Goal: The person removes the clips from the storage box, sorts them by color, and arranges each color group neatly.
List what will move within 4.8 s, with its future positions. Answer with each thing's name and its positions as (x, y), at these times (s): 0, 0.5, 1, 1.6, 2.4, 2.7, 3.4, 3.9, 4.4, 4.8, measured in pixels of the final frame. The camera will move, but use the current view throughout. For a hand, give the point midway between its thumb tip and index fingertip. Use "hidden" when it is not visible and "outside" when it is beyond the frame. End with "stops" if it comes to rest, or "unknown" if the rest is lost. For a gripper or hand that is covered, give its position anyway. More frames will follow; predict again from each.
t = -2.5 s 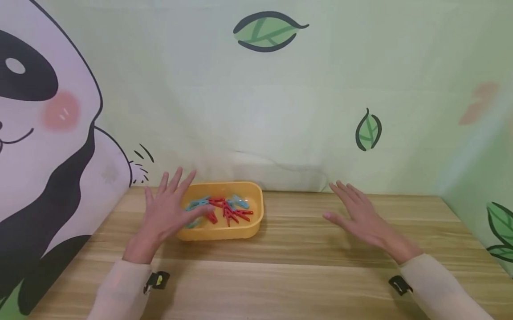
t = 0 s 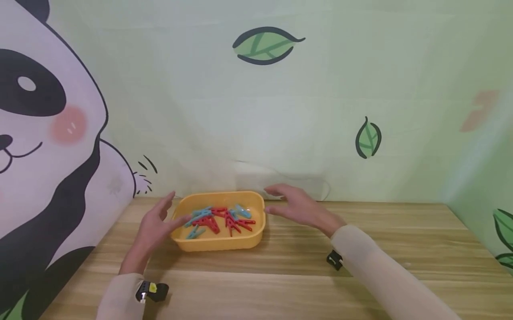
red clip: (246, 223) (246, 223) (246, 223) (246, 223) (246, 223) (246, 223) (241, 226) (243, 216) (247, 209) (261, 204)
right hand: (261, 196) (254, 200) (250, 203) (245, 209) (240, 216) (240, 220) (240, 223) (240, 216) (246, 207) (257, 203)

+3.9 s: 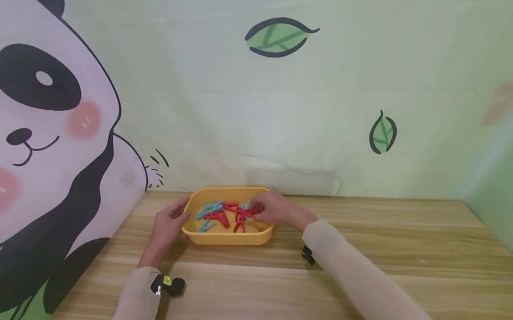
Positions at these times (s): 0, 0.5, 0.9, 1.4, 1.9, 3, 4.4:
red clip: (253, 211) (258, 204) (272, 199) (292, 193) (304, 196) (308, 210) (309, 211)
right hand: (250, 211) (256, 203) (268, 198) (285, 193) (296, 196) (301, 212) (302, 199)

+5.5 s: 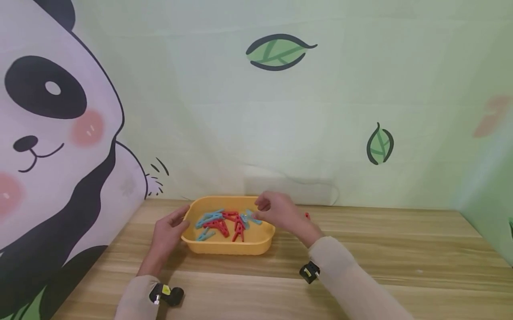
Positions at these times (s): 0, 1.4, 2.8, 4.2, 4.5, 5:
red clip: (239, 232) (238, 228) (239, 221) (303, 202) (312, 204) (322, 207)
right hand: (252, 207) (235, 229) (238, 222) (295, 201) (303, 204) (312, 207)

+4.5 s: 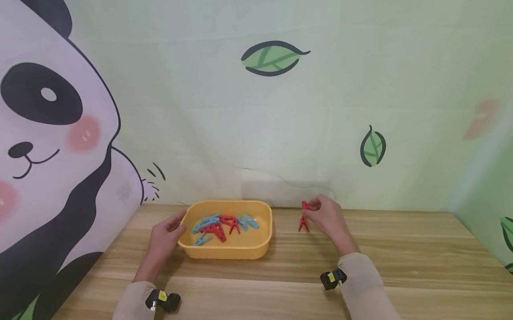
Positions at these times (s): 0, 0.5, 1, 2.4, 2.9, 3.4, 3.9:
red clip: (308, 206) (318, 209) (323, 214) (322, 222) stops
right hand: (299, 206) (309, 209) (314, 214) (313, 216) (305, 205) (283, 201) (254, 205)

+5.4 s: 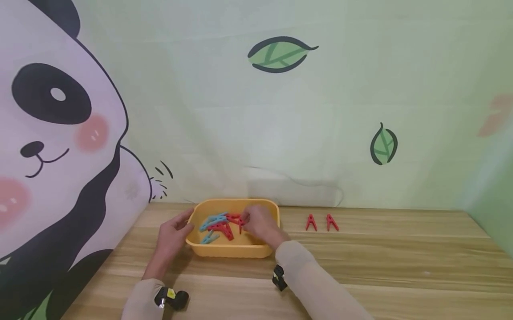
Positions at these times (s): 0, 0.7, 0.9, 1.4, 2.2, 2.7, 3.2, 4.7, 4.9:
red clip: (241, 225) (239, 226) (238, 225) (238, 224) (259, 213) (280, 212) (302, 207) (346, 215) (346, 217)
right hand: (242, 219) (244, 219) (240, 225) (241, 226) (257, 213) (275, 212) (295, 208) (336, 214) (338, 217)

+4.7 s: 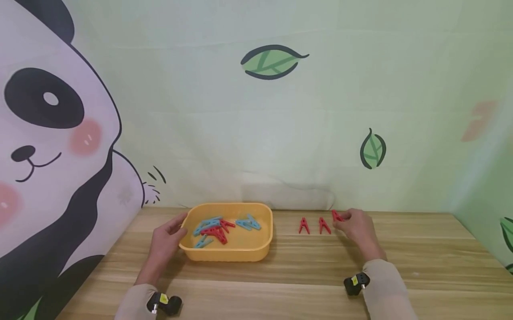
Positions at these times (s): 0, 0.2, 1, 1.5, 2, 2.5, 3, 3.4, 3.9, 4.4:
right hand: (329, 217) (330, 220) (333, 224) (325, 214) (288, 212) (248, 216) (227, 227) (224, 231) stops

